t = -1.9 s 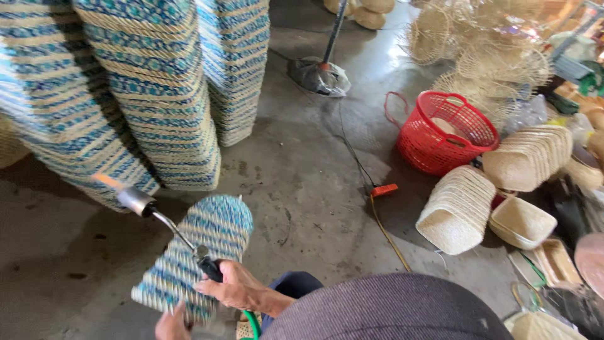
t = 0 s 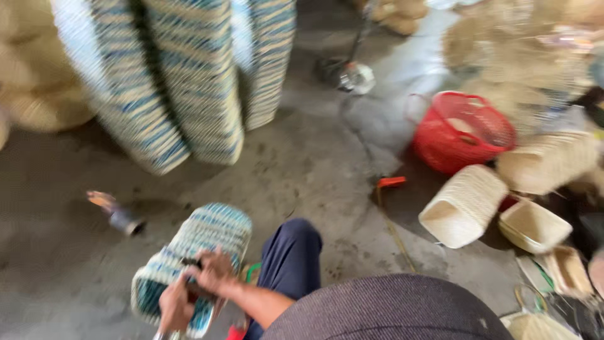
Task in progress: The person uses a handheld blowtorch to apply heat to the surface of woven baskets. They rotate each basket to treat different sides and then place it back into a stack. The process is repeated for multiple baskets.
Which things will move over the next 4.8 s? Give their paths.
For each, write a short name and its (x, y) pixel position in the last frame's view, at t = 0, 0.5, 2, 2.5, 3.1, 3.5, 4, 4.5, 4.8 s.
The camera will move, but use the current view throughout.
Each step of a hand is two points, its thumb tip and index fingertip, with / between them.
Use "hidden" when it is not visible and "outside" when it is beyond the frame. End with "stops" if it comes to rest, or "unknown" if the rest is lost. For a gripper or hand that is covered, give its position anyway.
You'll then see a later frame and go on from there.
handheld gas blowtorch: (159, 246) (151, 257) (197, 216) (145, 224) (105, 251) (94, 256) (115, 234) (170, 216) (151, 255)
short stack of nested blue woven baskets: (195, 264) (201, 264) (189, 257) (134, 334) outside stops
blue patterned woven basket: hidden hidden (101, 336) (60, 326) (79, 323) outside (79, 338) outside outside
blue patterned woven basket: hidden hidden (92, 322) outside outside outside outside outside outside
left hand: (188, 273)/(193, 274) (184, 268)/(187, 275) (112, 328)/(115, 324) (99, 309)/(101, 305) (134, 296)/(134, 287) (133, 298)/(146, 291) (134, 306)/(131, 303) outside outside
right hand: (178, 269)/(192, 255) (181, 281)/(194, 260) (205, 250)/(217, 249) (179, 261)/(176, 257) (151, 294)/(159, 269) (146, 295)/(155, 276) (154, 265)/(169, 260) (195, 248)/(203, 245) (196, 263)/(201, 258)

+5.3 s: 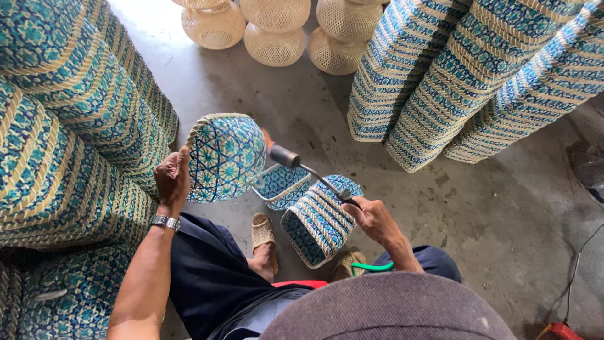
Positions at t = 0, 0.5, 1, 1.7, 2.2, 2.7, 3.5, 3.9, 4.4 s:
handheld gas blowtorch: (316, 176) (322, 165) (332, 162) (329, 167) (325, 173) (325, 180) (324, 181) (334, 170) (334, 166)
blue patterned woven basket: (223, 158) (220, 166) (217, 166) (211, 163) (209, 156) (209, 141) (219, 142) (226, 155) (244, 170)
left hand: (184, 149)/(187, 164) (173, 150)/(176, 158) (157, 153)/(155, 176) (156, 159)/(176, 150) (157, 162)/(177, 150) (166, 160)/(188, 146) (168, 164)/(184, 161) (170, 148)/(165, 171) (212, 155)/(210, 164)
right hand: (345, 209)/(348, 210) (356, 194)/(356, 195) (368, 194)/(372, 202) (366, 197)/(376, 209) (364, 202)/(373, 214) (359, 204)/(363, 211) (358, 208)/(358, 214) (369, 201)/(371, 215) (367, 194)/(370, 205)

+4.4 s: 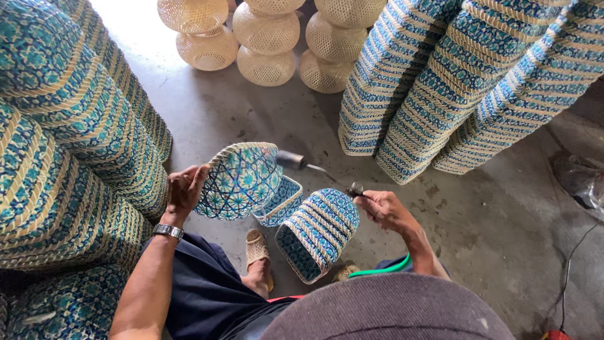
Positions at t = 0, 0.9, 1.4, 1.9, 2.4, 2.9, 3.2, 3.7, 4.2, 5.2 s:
handheld gas blowtorch: (326, 174) (318, 180) (325, 175) (307, 175) (304, 180) (312, 174) (303, 185) (301, 196) (309, 180) (340, 186)
blue patterned woven basket: (238, 180) (244, 175) (251, 180) (259, 182) (248, 178) (253, 175) (243, 174) (226, 164) (228, 163) (239, 167)
left hand: (205, 166)/(203, 175) (224, 170)/(221, 183) (217, 177)/(224, 184) (244, 187)/(249, 181) (241, 184)/(247, 181) (238, 183)/(246, 181) (237, 181)/(242, 178) (213, 175)/(217, 168) (203, 180)/(210, 173) (191, 169)/(201, 165)
right hand: (358, 200)/(362, 212) (352, 205)/(358, 216) (358, 200)/(363, 212) (338, 195)/(340, 198) (337, 202)/(336, 201) (339, 195)/(343, 204) (336, 203)/(337, 207) (339, 218)/(337, 221) (335, 208)/(335, 211) (368, 206)/(367, 220)

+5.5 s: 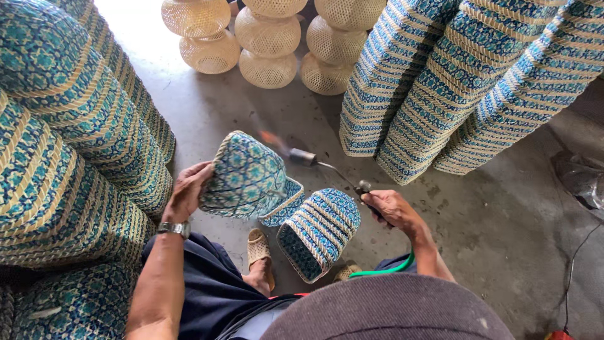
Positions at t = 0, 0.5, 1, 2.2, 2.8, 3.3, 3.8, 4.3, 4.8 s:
handheld gas blowtorch: (340, 175) (324, 175) (325, 174) (335, 157) (302, 150) (293, 159) (348, 158) (372, 143) (339, 146)
blue patterned woven basket: (242, 175) (225, 158) (228, 144) (253, 164) (273, 172) (272, 173) (280, 178) (323, 199) (312, 227)
left hand: (211, 167)/(218, 162) (233, 181)/(238, 174) (235, 191)/(237, 187) (252, 212)/(254, 206) (268, 223)/(271, 214) (272, 219)/(273, 215) (297, 224)/(302, 208) (271, 196)/(255, 177) (273, 221)/(277, 217)
right hand: (365, 198)/(369, 212) (349, 201)/(353, 205) (349, 200)/(353, 202) (355, 184)/(365, 190) (330, 171)/(338, 172) (322, 181)/(329, 185) (329, 197)/(334, 206) (370, 183)/(374, 184) (343, 185)/(351, 188)

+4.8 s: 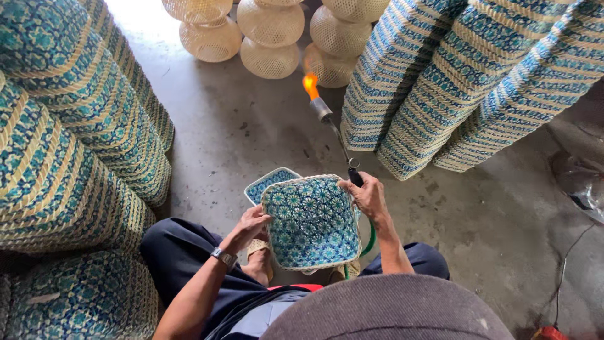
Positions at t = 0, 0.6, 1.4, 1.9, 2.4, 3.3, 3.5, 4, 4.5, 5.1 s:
handheld gas blowtorch: (340, 142) (283, 201) (297, 195) (305, 189) (316, 169) (324, 157) (320, 163) (310, 156) (314, 180) (321, 178)
blue patterned woven basket: (311, 222) (274, 175) (238, 159) (230, 161) (240, 167) (253, 166) (255, 166) (269, 171) (282, 166) (270, 158)
left hand: (271, 215)/(275, 211) (247, 204)/(246, 195) (231, 199)/(224, 192) (228, 200)/(222, 194) (234, 204)/(232, 198) (235, 201)/(231, 192) (235, 197)/(231, 188) (244, 197)/(245, 191) (250, 191)/(255, 191) (250, 190)/(247, 187)
right hand: (342, 181)/(351, 184) (310, 220)/(313, 219) (321, 219)/(326, 220) (329, 215)/(335, 215) (338, 194)/(340, 195) (350, 185)/(351, 190) (347, 187)/(351, 196) (334, 186)/(334, 187) (333, 202)/(337, 202) (338, 207)/(343, 208)

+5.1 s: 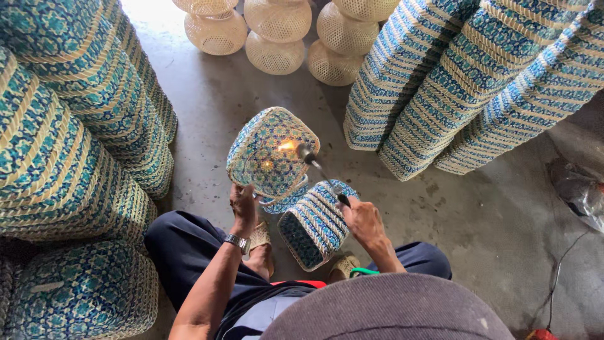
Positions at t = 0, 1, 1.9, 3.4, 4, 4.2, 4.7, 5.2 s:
handheld gas blowtorch: (325, 176) (366, 171) (331, 160) (311, 185) (350, 168) (340, 168) stops
blue patterned woven basket: (273, 153) (276, 174) (293, 195) (218, 147) (27, 271) (12, 318) (57, 292) (68, 292)
left hand: (252, 185)/(248, 182) (245, 198)/(249, 201) (287, 234)/(283, 208) (193, 173)/(202, 164) (24, 339)/(24, 310) outside (38, 339)/outside (61, 278)/outside
right hand: (340, 205)/(346, 206) (360, 207)/(363, 215) (333, 199)/(340, 199) (344, 216)/(337, 218) (362, 201)/(361, 210) (356, 202)/(357, 213) stops

